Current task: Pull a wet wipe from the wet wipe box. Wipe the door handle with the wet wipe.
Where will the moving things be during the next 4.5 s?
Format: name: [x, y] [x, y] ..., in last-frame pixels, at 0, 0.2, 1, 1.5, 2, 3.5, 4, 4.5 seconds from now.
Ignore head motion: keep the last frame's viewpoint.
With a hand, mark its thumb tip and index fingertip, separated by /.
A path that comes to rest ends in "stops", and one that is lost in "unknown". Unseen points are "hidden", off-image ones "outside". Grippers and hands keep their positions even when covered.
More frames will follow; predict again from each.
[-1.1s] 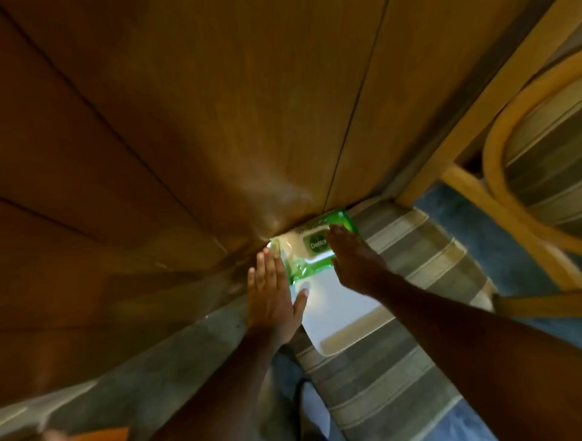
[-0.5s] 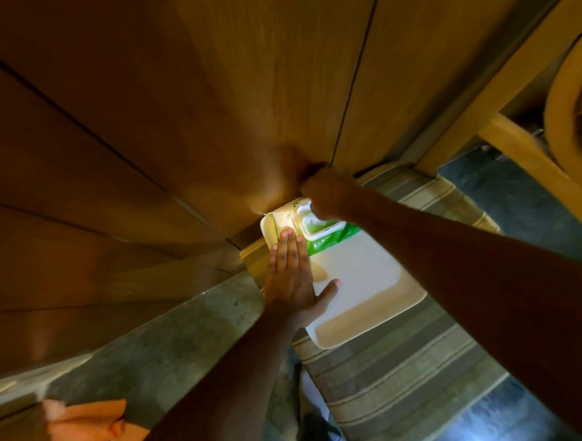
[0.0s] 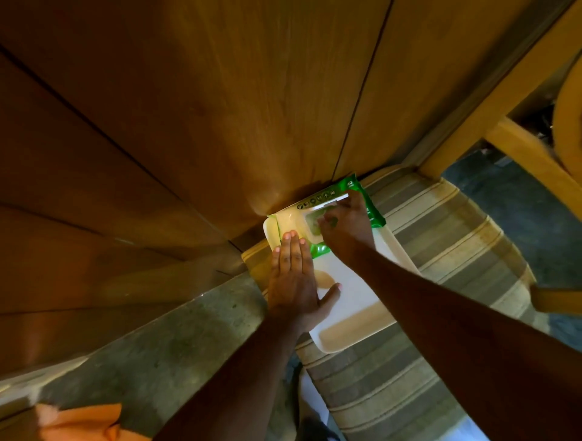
left hand: [339, 282]/[300, 238] [327, 274]/[297, 235] unknown
right hand: [322, 219]/[325, 219] [345, 203]/[340, 208] unknown

